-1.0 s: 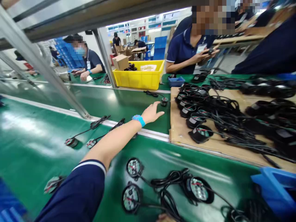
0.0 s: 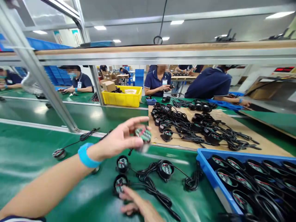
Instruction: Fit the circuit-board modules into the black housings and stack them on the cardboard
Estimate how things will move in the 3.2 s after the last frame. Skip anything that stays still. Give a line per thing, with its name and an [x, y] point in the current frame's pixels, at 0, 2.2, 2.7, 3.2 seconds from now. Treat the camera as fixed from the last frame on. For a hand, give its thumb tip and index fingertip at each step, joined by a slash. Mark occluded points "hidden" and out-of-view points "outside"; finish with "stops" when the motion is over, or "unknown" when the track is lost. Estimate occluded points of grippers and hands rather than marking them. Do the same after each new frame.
round circuit-board module with cable: [143, 137] hidden hidden outside
left hand: [142, 142]/[146, 119] outside outside outside

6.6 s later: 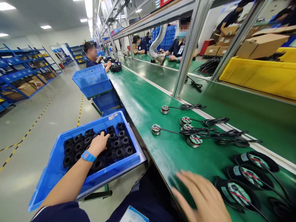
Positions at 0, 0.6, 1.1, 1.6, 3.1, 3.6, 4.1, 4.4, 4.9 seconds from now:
round circuit-board module with cable: [156, 129] [157, 130] [191, 169] outside outside outside outside outside outside
black cylindrical housing: hidden [121, 139] [174, 169] outside outside outside [217, 221] outside [212, 221]
left hand: [103, 149]/[108, 137] [123, 147]/[112, 135] [172, 192]/[170, 156] outside/[222, 215] outside/[225, 213] [196, 188]/[196, 162] [194, 180]/[193, 160] [192, 176]/[193, 160] [190, 172]/[191, 158]

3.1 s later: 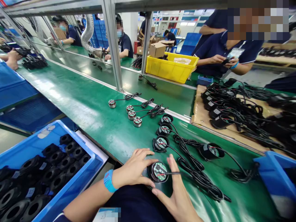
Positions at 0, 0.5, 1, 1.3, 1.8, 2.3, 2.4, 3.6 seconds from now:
round circuit-board module with cable: [160, 171] [166, 175] [159, 169] [162, 173] [157, 171] [154, 163] [153, 162] [156, 155]
black cylindrical housing: [158, 173] [162, 173] [156, 169] [159, 173] [155, 171] [153, 164] [152, 164] [155, 157]
left hand: [157, 190]/[160, 161] [141, 157]/[140, 138] [139, 153]/[138, 138] [138, 151]/[138, 138] [136, 149]/[137, 137] [137, 151]/[137, 137] [138, 155]/[138, 137] [157, 176]/[161, 132]
right hand: [156, 184]/[168, 160] [161, 177]/[167, 160] [158, 175]/[162, 157] [158, 177]/[163, 158] [155, 176]/[159, 158] [150, 171]/[159, 150] [154, 182]/[164, 158] [201, 152]/[201, 134]

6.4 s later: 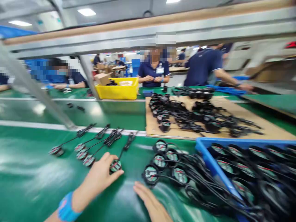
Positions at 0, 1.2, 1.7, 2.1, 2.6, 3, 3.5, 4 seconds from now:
round circuit-board module with cable: [116, 166] hidden hidden hidden [105, 214] [107, 209] [91, 217] [108, 214]
black cylindrical housing: hidden hidden hidden outside [102, 213] [105, 210] [96, 215] [106, 208]
left hand: [121, 170]/[118, 160] outside/[54, 214] outside outside outside/[98, 217] outside/[91, 207] [55, 212]/[60, 201] [47, 221]/[57, 206]

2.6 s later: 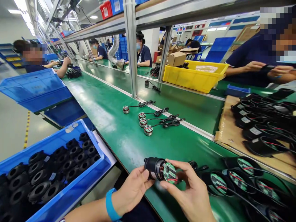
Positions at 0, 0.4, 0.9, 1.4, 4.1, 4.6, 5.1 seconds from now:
round circuit-board module with cable: [167, 172] [168, 171] [149, 164] [162, 173] [235, 162] stops
black cylindrical housing: [154, 168] [160, 168] [148, 165] [156, 167] [231, 163] stops
round circuit-board module with cable: [147, 84] [147, 84] [147, 84] [147, 84] [172, 84] [179, 91] [161, 155]
left hand: [151, 170]/[157, 169] [145, 163]/[150, 158] [128, 143]/[129, 139] [124, 145]/[127, 140] [176, 90]/[176, 86] [183, 94]/[180, 90] [169, 174]/[159, 150]
right hand: [162, 181]/[170, 164] [156, 183]/[172, 158] [147, 173]/[149, 153] [146, 168]/[149, 150] unknown

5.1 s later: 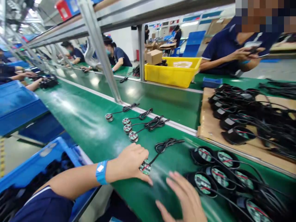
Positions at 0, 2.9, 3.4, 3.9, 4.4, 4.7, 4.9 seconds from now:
round circuit-board module with cable: [145, 167] hidden hidden [141, 189] [144, 183] [159, 171] [155, 183]
black cylindrical housing: hidden hidden outside [103, 141] [118, 152] [131, 176] [138, 181]
bunch of black cylindrical housings: hidden hidden outside [105, 135] [101, 134] stops

